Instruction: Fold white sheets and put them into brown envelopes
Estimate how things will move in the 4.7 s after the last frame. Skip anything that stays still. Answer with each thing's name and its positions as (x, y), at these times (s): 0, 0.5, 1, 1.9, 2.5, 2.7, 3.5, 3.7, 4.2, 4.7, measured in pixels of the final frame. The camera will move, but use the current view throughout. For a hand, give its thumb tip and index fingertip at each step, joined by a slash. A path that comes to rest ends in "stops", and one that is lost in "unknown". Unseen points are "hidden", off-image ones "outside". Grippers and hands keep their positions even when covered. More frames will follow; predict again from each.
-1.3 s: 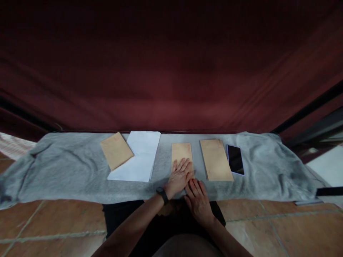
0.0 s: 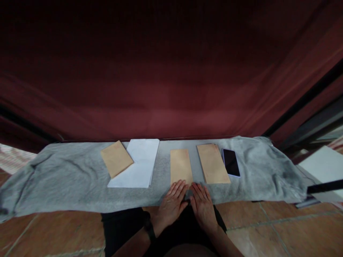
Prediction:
left hand: (186, 203)/(189, 187) (182, 208)/(181, 190) (190, 176)/(188, 164) (190, 171)/(191, 162) (187, 194)/(190, 185) (187, 191)/(191, 184) unknown
right hand: (192, 199)/(189, 187) (189, 201)/(188, 188) (191, 202)/(188, 190) (194, 201)/(189, 189) (197, 193)/(192, 184) (197, 187)/(192, 183) (193, 181)/(189, 181) (188, 185)/(188, 186) (193, 193)/(190, 184) (187, 202)/(182, 190)

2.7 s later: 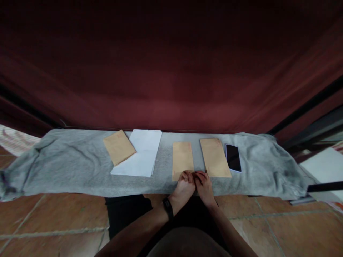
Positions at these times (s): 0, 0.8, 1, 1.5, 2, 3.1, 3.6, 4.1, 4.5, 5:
right hand: (197, 178)/(193, 174) (194, 172)/(190, 172) (190, 176)/(189, 177) (194, 184)/(191, 175) (187, 192)/(183, 180) (187, 191)/(184, 178) (191, 192)/(189, 178) stops

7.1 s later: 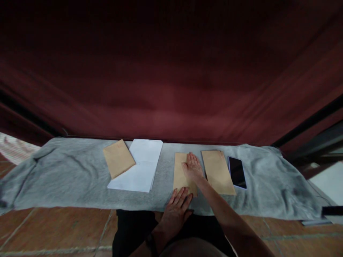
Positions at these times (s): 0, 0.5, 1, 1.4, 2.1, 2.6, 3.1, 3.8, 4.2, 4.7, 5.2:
brown envelope: (185, 173) (185, 172) (185, 172) (185, 172) (185, 174) (184, 173) (185, 173) (185, 169) (181, 165) (179, 173) (179, 173)
left hand: (191, 212)/(193, 196) (188, 215)/(189, 196) (188, 213)/(189, 195) (186, 199)/(190, 185) (194, 169)/(193, 159) (190, 179)/(193, 169) (178, 195)/(177, 181) (185, 186)/(179, 176) (187, 188)/(188, 186) (176, 187)/(174, 188) (173, 187)/(173, 179)
right hand: (185, 164)/(188, 156) (190, 212)/(189, 195) (193, 213)/(191, 197) (194, 209)/(191, 194) (195, 209)/(188, 195) (195, 209)/(187, 195) (194, 207)/(189, 193) (196, 194)/(189, 184) (191, 186)/(186, 188) (184, 200)/(179, 200) (187, 209)/(183, 194)

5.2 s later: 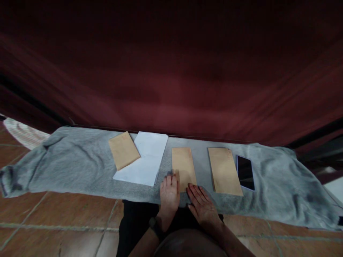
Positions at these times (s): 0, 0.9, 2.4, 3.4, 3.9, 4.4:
left hand: (177, 182)/(177, 174) (194, 171)/(196, 162) (181, 191)/(186, 183) (183, 182)/(183, 187) (188, 196)/(188, 187) (192, 209)/(183, 185)
right hand: (191, 205)/(187, 190) (197, 201)/(188, 191) (197, 182)/(194, 179) (187, 196)/(184, 183) (188, 200)/(184, 186) (192, 202)/(190, 187)

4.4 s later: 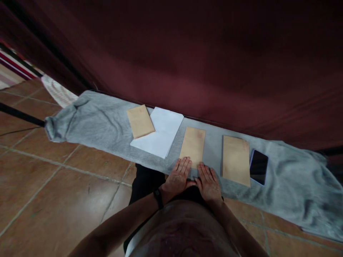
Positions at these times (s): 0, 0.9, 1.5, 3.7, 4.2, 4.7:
brown envelope: (193, 146) (193, 148) (193, 146) hidden (236, 159) (236, 159)
left hand: (196, 185)/(192, 164) (190, 180)/(188, 163) unknown
right hand: (197, 180)/(198, 167) (191, 181)/(190, 168) (193, 173)/(192, 162) (248, 183)/(249, 177) (241, 156)/(239, 157) (240, 158)/(238, 154)

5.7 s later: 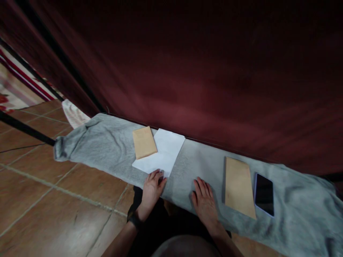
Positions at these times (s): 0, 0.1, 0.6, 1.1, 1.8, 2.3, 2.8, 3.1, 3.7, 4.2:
white paper sheet: (162, 152) (162, 152) (163, 154) (164, 153) (163, 153) (171, 159) (197, 170) (197, 173) stops
left hand: (164, 179)/(163, 174) (165, 180)/(163, 174) (162, 179)/(164, 178) (166, 180)/(163, 175) (160, 177)/(163, 176) (184, 189)/(186, 182) (181, 193)/(188, 184) (181, 197)/(189, 187) (193, 171)/(194, 161) (197, 158)/(198, 150)
right hand: (194, 194)/(193, 182) (194, 194)/(193, 182) (195, 193)/(194, 182) (193, 190)/(190, 179) (177, 181)/(171, 173) (187, 177)/(182, 176) (212, 193)/(209, 191) (214, 196)/(216, 183) (195, 160)/(194, 153) (200, 154)/(201, 147)

